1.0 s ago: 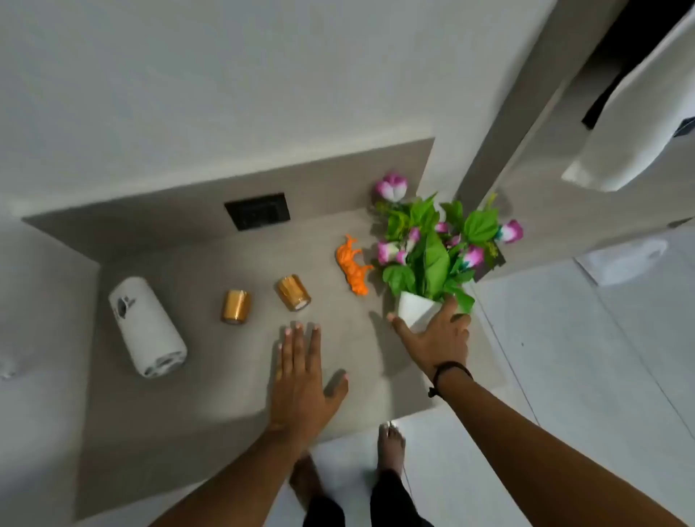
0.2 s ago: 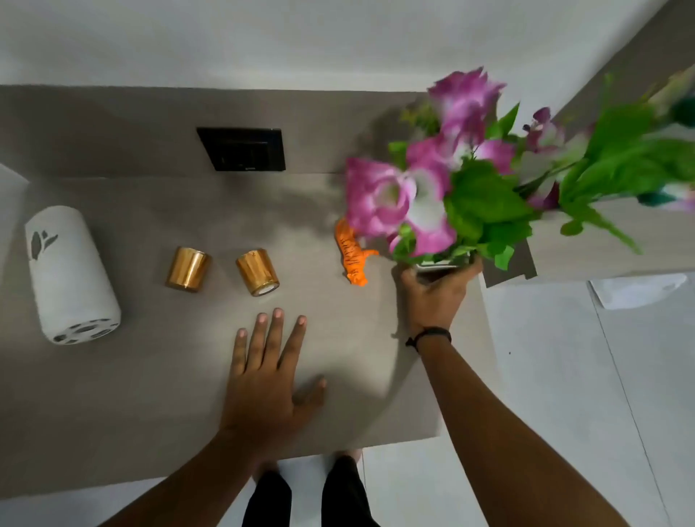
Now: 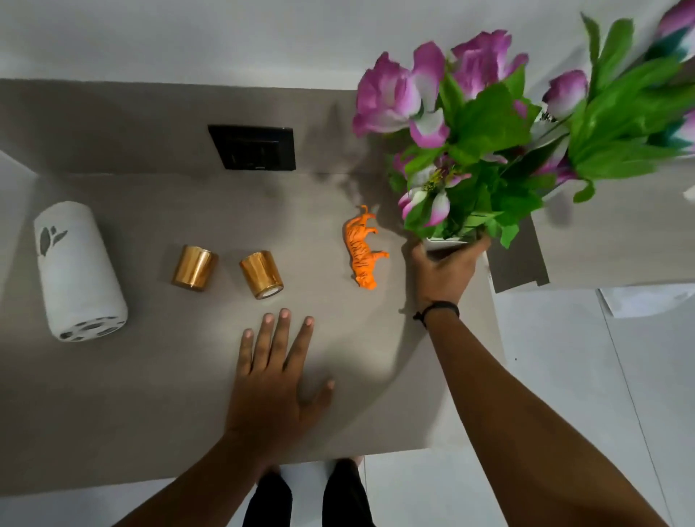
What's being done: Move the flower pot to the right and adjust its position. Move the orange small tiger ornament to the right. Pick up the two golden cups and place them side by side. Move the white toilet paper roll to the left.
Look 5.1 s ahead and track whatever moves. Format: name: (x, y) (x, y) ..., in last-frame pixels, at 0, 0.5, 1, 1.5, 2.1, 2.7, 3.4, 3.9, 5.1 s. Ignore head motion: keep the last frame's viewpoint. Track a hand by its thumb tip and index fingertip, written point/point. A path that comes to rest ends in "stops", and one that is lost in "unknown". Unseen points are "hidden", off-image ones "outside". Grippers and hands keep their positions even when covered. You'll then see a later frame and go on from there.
white pot with pink flowers: (472, 187) (461, 172) stops
small orange tiger figurine: (361, 249) (361, 249) (365, 210) (368, 198) (370, 204) stops
golden candle cup: (195, 267) (195, 267) (195, 267) (195, 267) (200, 267) (208, 213) (217, 191) stops
golden candle cup: (262, 274) (262, 274) (262, 274) (262, 274) (267, 266) (299, 204) (305, 189) stops
white cylindrical dispenser with leaf motif: (79, 272) (79, 272) (79, 272) (79, 272) (79, 272) (79, 272) (79, 272) (44, 228) outside
left hand: (326, 378)/(302, 320) (328, 379)/(302, 321) (327, 379)/(304, 320) (328, 379)/(303, 319) (219, 273)/(161, 246) (229, 218)/(201, 204) (155, 225)/(93, 201) (93, 251)/(40, 253) (89, 224)/(10, 232)
right hand: (419, 242)/(466, 225) (348, 270)/(378, 247) (354, 216)/(358, 225) (365, 196)/(361, 203) (262, 276)/(305, 255) (283, 223)/(308, 204) (267, 326)/(299, 279) (266, 365)/(294, 312) (272, 363)/(307, 309)

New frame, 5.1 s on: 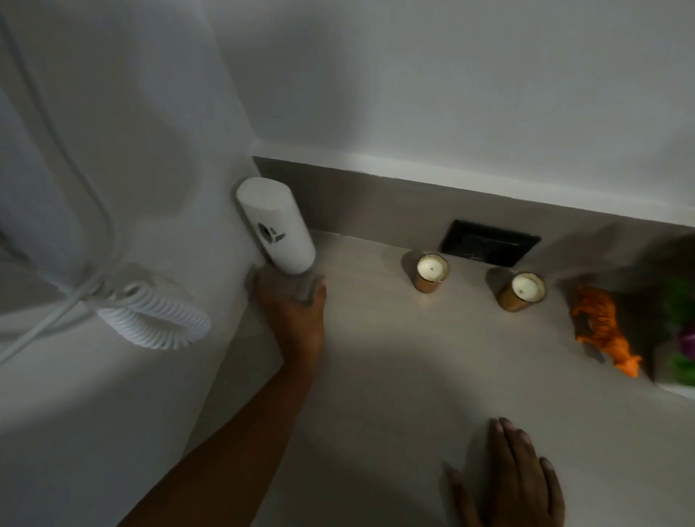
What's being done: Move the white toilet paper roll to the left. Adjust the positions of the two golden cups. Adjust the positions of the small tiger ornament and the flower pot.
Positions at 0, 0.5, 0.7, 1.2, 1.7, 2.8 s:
white pot with pink flowers: (680, 348) (680, 348) (680, 348) (680, 348) (680, 348) outside
left hand: (328, 282)/(270, 274) (454, 293)/(417, 271) (451, 280)/(423, 268) (459, 301)/(391, 264) (458, 408)/(441, 345) (457, 411)/(442, 346)
right hand: (459, 479)/(506, 428) (499, 300)/(535, 292) (500, 292)/(529, 285) (490, 299)/(547, 286) (594, 356)/(636, 358) (678, 379)/outside

